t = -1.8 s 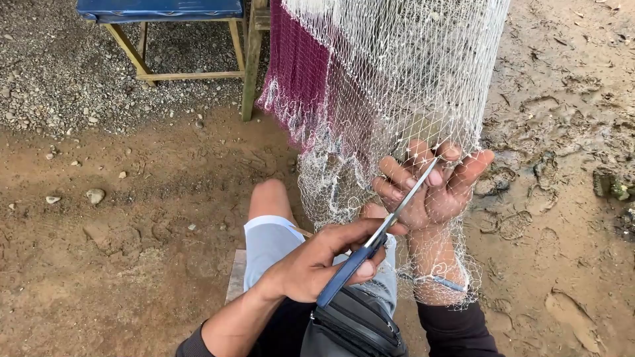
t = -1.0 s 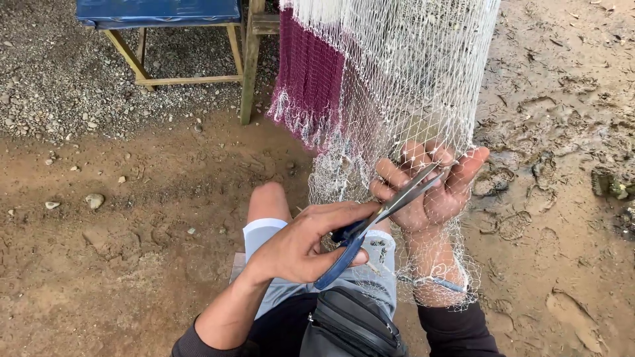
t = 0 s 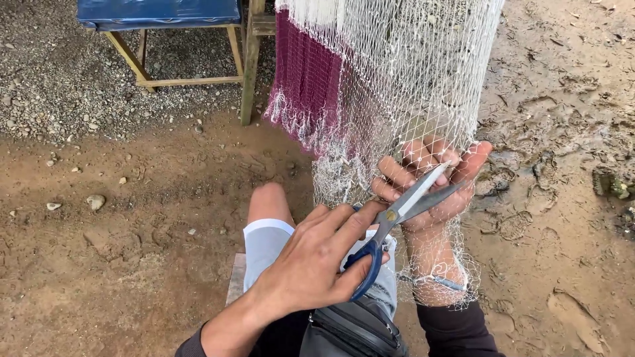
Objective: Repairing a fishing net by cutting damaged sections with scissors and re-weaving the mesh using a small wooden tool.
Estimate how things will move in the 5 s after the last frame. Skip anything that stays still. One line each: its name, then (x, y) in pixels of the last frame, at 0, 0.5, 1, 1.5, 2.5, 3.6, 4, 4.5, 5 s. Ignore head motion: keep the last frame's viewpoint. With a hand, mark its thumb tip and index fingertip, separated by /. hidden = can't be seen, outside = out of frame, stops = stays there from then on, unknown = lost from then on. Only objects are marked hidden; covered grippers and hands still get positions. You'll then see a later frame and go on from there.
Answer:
blue-handled scissors: (390, 217) (352, 237) (264, 222) (239, 321) (232, 349) stops
white and purple fishing net: (399, 124) (395, 127) (392, 133) (396, 133) (380, 137) (383, 136) (390, 137) (378, 138) (382, 137)
left hand: (369, 255)/(377, 201) (355, 274)/(368, 221) (279, 239)/(274, 204) (234, 342)/(230, 325) (312, 281)/(318, 262) (338, 353)/(354, 333) (315, 331)/(308, 330) (313, 341)/(306, 337) (283, 321)/(284, 320)
right hand: (489, 145)/(452, 165) (488, 150)/(434, 140) (477, 153)/(419, 147) (479, 168)/(417, 132) (466, 154)/(409, 129) (455, 161)/(399, 161) (471, 164)/(411, 167) (454, 157)/(389, 171) (469, 160)/(393, 174)

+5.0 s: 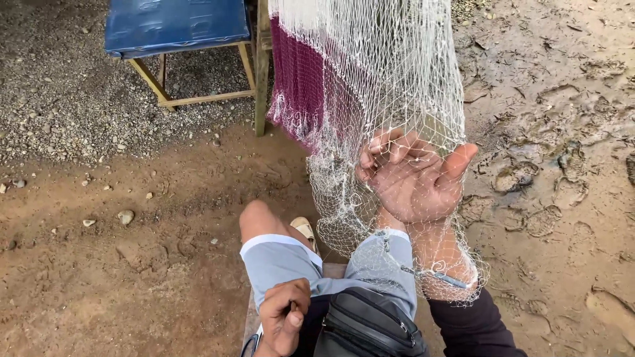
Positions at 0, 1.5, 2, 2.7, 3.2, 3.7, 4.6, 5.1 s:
wooden netting needle with white twine: hidden hidden hidden hidden (270, 158) (288, 122) (348, 145) (357, 159)
white and purple fishing net: (382, 131) (367, 137) (374, 137) (377, 136) (379, 132) (380, 127) (379, 122) (377, 127)
left hand: (300, 312)/(302, 314) (325, 315)/(323, 319) (298, 302)/(299, 303) (237, 296)/(264, 277) (337, 159)/(331, 161) (346, 139)/(327, 127) (395, 214)/(416, 149) (412, 191)/(411, 182)
right hand: (468, 147)/(394, 164) (435, 158)/(380, 167) (446, 152)/(388, 159) (455, 149)/(387, 151) (454, 154)/(389, 143) (450, 151)/(388, 142) (443, 128)/(404, 160) (440, 129)/(389, 144)

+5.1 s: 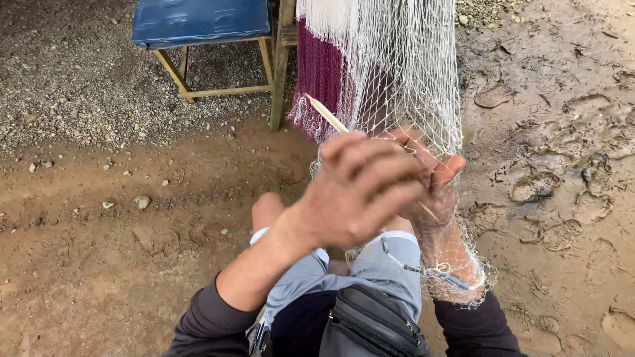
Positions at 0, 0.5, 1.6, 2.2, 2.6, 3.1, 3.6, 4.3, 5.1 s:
wooden netting needle with white twine: (369, 157) (416, 238) (357, 223) (350, 240) (331, 243) (325, 241) (329, 249) (295, 222) (324, 218)
white and purple fishing net: (391, 127) (386, 127) (393, 131) (398, 130) (408, 125) (408, 126) (395, 127) (400, 124) (402, 122)
left hand: (422, 190)/(422, 182) (484, 342)/(480, 335) (388, 199)/(405, 185) (384, 240)/(404, 213) (365, 237)/(382, 213) (365, 234)/(378, 209) (368, 243)/(382, 221) (328, 200)/(340, 192) (361, 201)/(373, 184)
right hand: (454, 131)/(402, 143) (450, 134)/(383, 134) (451, 141)/(376, 155) (492, 153)/(400, 138) (520, 162)/(403, 153) (518, 145)/(432, 166) (496, 144)/(404, 164) (501, 140)/(418, 167) (493, 142)/(409, 146)

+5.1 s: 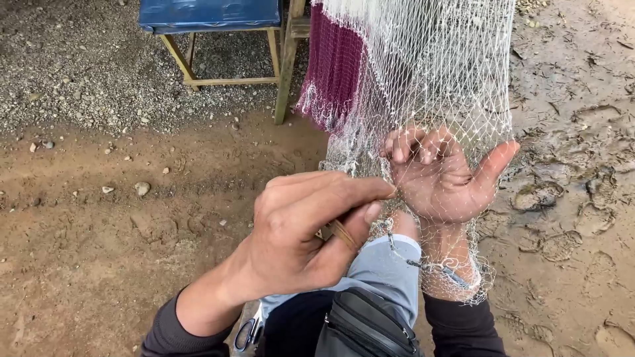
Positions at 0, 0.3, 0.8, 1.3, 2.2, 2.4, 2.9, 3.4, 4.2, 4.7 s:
wooden netting needle with white twine: (331, 225) (307, 194) (313, 109) (324, 110) (391, 147) (375, 166) (336, 215) (363, 125) (326, 154) (350, 269)
left hand: (372, 209)/(386, 191) (340, 180)/(353, 168) (383, 136)/(368, 119) (384, 128)/(380, 121) (440, 194)/(455, 159) (422, 210)/(458, 186) (372, 225)/(396, 208) (423, 136)/(425, 154) (382, 161)/(389, 168) (386, 252)/(393, 239)
right hand: (513, 150)/(424, 150) (514, 151)/(421, 167) (516, 154)/(421, 158) (517, 153)/(426, 166) (504, 147)/(430, 161) (505, 149)/(426, 146) (504, 151)/(422, 166) (517, 160)/(419, 156) (521, 154)/(439, 152) (514, 157)/(421, 150)

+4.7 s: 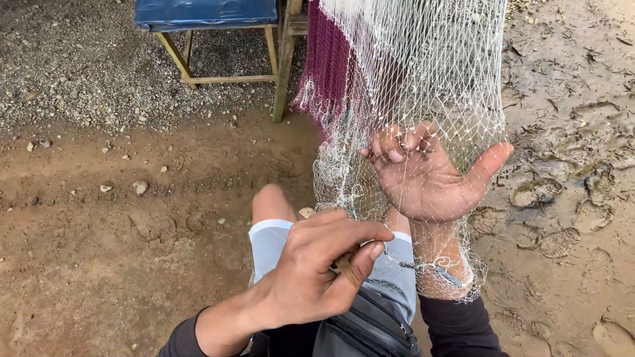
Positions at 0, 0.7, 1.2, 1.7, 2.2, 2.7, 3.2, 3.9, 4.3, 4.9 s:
wooden netting needle with white twine: (343, 266) (326, 201) (316, 237) (316, 252) (336, 263) (282, 242) (305, 177) (304, 273) (322, 267) (341, 276)
left hand: (379, 248)/(387, 235) (386, 198)/(415, 173) (369, 236)/(393, 209) (367, 244)/(390, 224) (366, 245)/(382, 217) (340, 231)/(369, 207) (351, 160)/(391, 132) (350, 262)/(373, 236) (344, 249)/(371, 226) (350, 250)/(382, 229)
right hand: (509, 151)/(415, 145) (506, 156)/(418, 133) (501, 149)/(417, 172) (522, 153)/(427, 173) (503, 159)/(397, 172) (507, 173)/(413, 173) (507, 177)/(402, 154) (503, 161)/(402, 181) (506, 163)/(408, 182) (501, 163)/(412, 162)

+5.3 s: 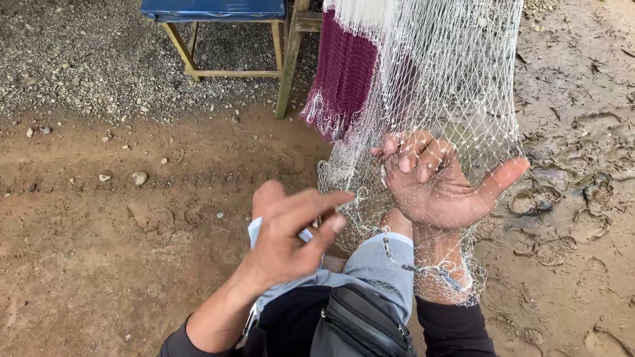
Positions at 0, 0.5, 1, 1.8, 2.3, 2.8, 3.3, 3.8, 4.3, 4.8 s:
wooden netting needle with white twine: (317, 220) (311, 213) (325, 227) (309, 137) (324, 118) (357, 126) (422, 153) (343, 106) (317, 77) (345, 105)
white and purple fishing net: (421, 124) (419, 121) (411, 117) (420, 114) (425, 114) (422, 113) (410, 111) (415, 113) stops
left hand: (342, 222)/(351, 202) (341, 214)/(341, 207) (354, 234)/(371, 221) (346, 161)/(358, 110) (383, 123)/(360, 128) (393, 136)/(389, 129) (452, 172)/(467, 171) (369, 109)/(384, 99) (344, 101)/(366, 105) (346, 153)/(388, 127)
right hand: (526, 167)/(428, 169) (529, 157)/(428, 167) (500, 150)/(406, 149) (511, 152)/(415, 149) (516, 155)/(419, 164) (514, 150)/(423, 154) (504, 147)/(408, 126) (501, 140)/(400, 140) (503, 141)/(407, 150) (498, 144)/(403, 121)

